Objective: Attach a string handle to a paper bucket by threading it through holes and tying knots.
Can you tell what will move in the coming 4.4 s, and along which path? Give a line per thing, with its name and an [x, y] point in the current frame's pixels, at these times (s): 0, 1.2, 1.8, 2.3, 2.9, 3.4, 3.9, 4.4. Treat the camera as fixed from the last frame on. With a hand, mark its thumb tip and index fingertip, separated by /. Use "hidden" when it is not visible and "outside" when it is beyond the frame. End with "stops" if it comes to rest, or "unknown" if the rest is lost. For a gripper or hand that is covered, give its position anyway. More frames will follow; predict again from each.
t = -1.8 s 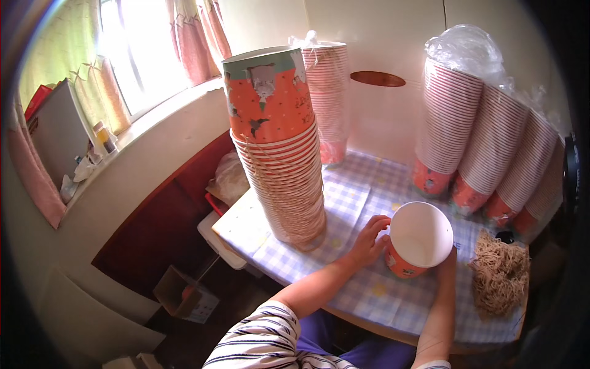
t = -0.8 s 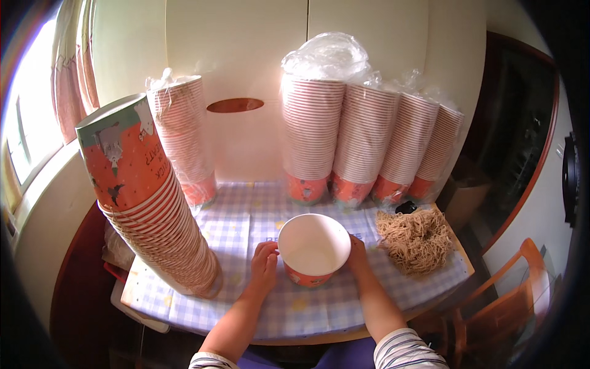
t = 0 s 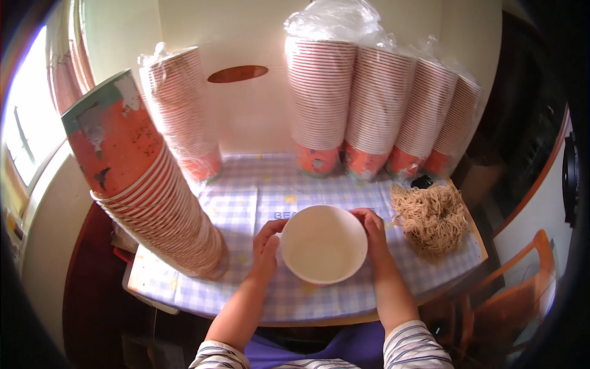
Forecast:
piece of tan twine: hidden hidden [418, 165] [431, 132] [329, 200] [333, 203] [327, 208] [335, 228]
left hand: [275, 233]/[285, 222] [285, 224]/[290, 224] [287, 225]/[292, 226] [286, 225]/[291, 225] [271, 217]/[276, 214] [329, 202]/[329, 206] [323, 209]/[324, 211] [328, 229]/[330, 227]
right hand: [369, 215]/[350, 211] [395, 200]/[398, 200] [412, 136]/[410, 138] [417, 66]/[415, 70] [335, 200]/[334, 194] [341, 203]/[337, 195] [336, 207]/[332, 198] [341, 231]/[343, 220]

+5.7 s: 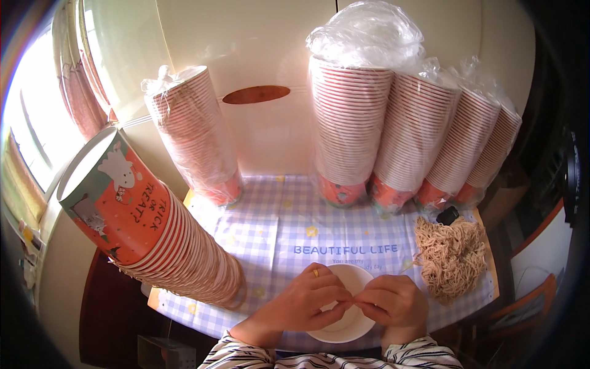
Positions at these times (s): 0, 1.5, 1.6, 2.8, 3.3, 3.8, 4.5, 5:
piece of tan twine: [354, 302] [357, 322] [358, 322] [354, 325] [354, 330] [368, 309] [347, 286] [378, 280]
left hand: [345, 304]/[350, 298] [352, 326]/[356, 321] [353, 326]/[356, 321] [349, 325]/[352, 321] [347, 332]/[352, 327] [307, 265]/[307, 265] [301, 272]/[306, 269] [301, 280]/[308, 274]
right hand: [359, 305]/[360, 297] [363, 328]/[361, 320] [363, 327]/[361, 320] [360, 326]/[359, 320] [361, 334]/[358, 328] [371, 313]/[376, 308] [333, 289]/[334, 284] [314, 286]/[315, 282]

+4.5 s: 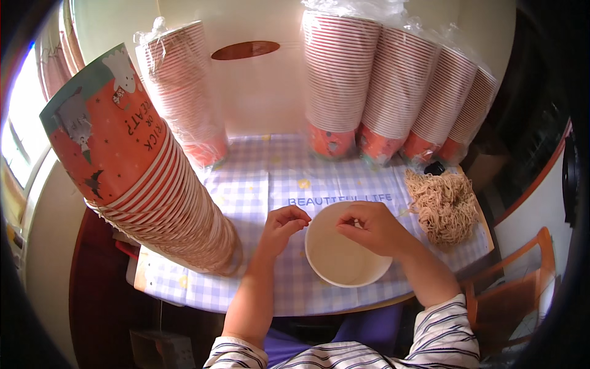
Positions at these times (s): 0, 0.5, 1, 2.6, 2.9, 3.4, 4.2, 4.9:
orange paper bucket with white interior: [348, 247] [348, 247] [348, 247] [348, 247] [350, 228] [342, 199] [346, 188] [347, 185]
piece of tan twine: [356, 224] [384, 217] [383, 216] [323, 248] [307, 234] [315, 240] [322, 237] [324, 237]
left hand: [301, 222]/[306, 217] [302, 230]/[308, 223] [302, 230]/[307, 225] [299, 233]/[301, 234] [296, 227]/[299, 228] [306, 236]/[308, 236] [320, 236]/[320, 234] [323, 237]/[327, 232]
right hand: [341, 229]/[342, 224] [319, 232]/[318, 228] [320, 228]/[321, 226] [346, 287]/[348, 276] [322, 279]/[323, 276] [315, 252]/[314, 250] [326, 238]/[327, 233] [330, 233]/[332, 228]

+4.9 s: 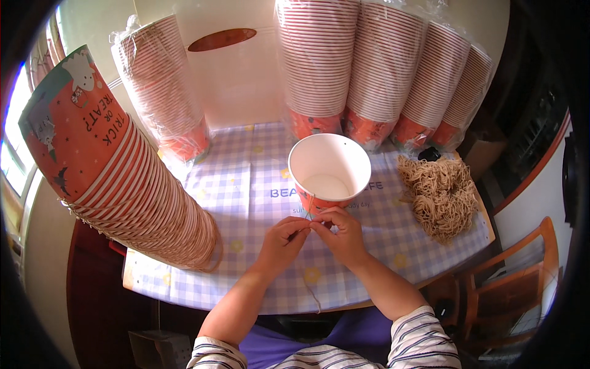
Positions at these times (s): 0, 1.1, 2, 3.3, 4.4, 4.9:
piece of tan twine: [308, 231] [305, 236] [312, 218] stops
left hand: [307, 230]/[311, 224] [304, 218]/[308, 208] [314, 219]/[315, 219] [314, 223]/[314, 221] stops
right hand: [314, 226]/[316, 220] [313, 230]/[314, 228] [325, 214]/[326, 209] [320, 218]/[315, 217] stops

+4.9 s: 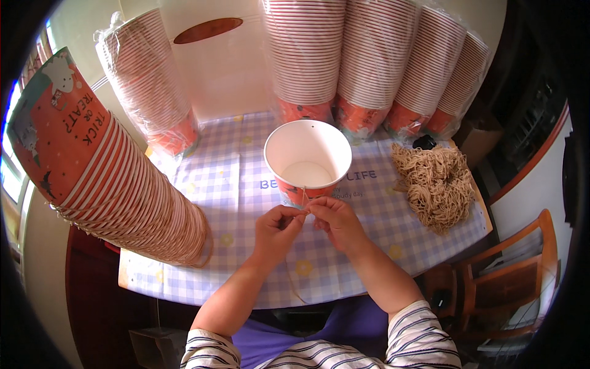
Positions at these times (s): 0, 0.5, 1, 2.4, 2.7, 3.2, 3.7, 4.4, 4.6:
left hand: [302, 216]/[302, 214] [294, 208]/[289, 197] [301, 211]/[299, 207] [296, 213]/[299, 211] [296, 212]/[297, 214] [297, 213]/[299, 215] [306, 221]/[307, 223] [303, 220]/[303, 225] [304, 224]/[302, 228]
right hand: [313, 206]/[308, 207] [312, 206]/[309, 208] [311, 207]/[309, 209] [309, 206]/[307, 208] [311, 205]/[308, 208] [312, 203]/[309, 207] [313, 200]/[310, 204] [303, 215]/[301, 215] [302, 217]/[301, 216]

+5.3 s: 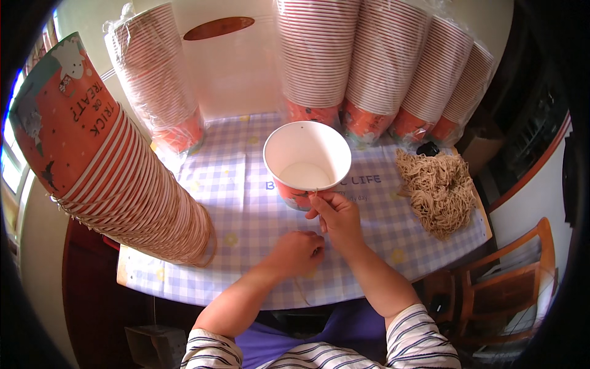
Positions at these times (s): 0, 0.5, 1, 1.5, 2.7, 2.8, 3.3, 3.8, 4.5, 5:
orange paper bucket with white interior: [307, 164] [307, 164] [306, 163] [306, 160] [305, 161] [305, 161] [306, 162] [318, 167] [351, 166] [351, 166]
piece of tan twine: [319, 231] [321, 228] [290, 249] [291, 248] [291, 247] [291, 248] [292, 246] [332, 218] [347, 216] [309, 225]
left hand: [320, 252]/[317, 251] [321, 254]/[320, 252] [283, 209]/[283, 199] [310, 200]/[316, 182] [308, 197]/[314, 181] [308, 197]/[314, 181] [280, 203]/[282, 193] [305, 233]/[311, 239] [296, 225]/[299, 235] [298, 218]/[305, 232]
right hand: [314, 197]/[309, 200] [312, 190]/[311, 199] [320, 195]/[310, 200] [310, 202]/[300, 204] [307, 202]/[299, 204] [306, 203]/[299, 204] [309, 203]/[302, 209] [370, 174]/[361, 181] [391, 192]/[397, 181] [306, 232]/[303, 220]

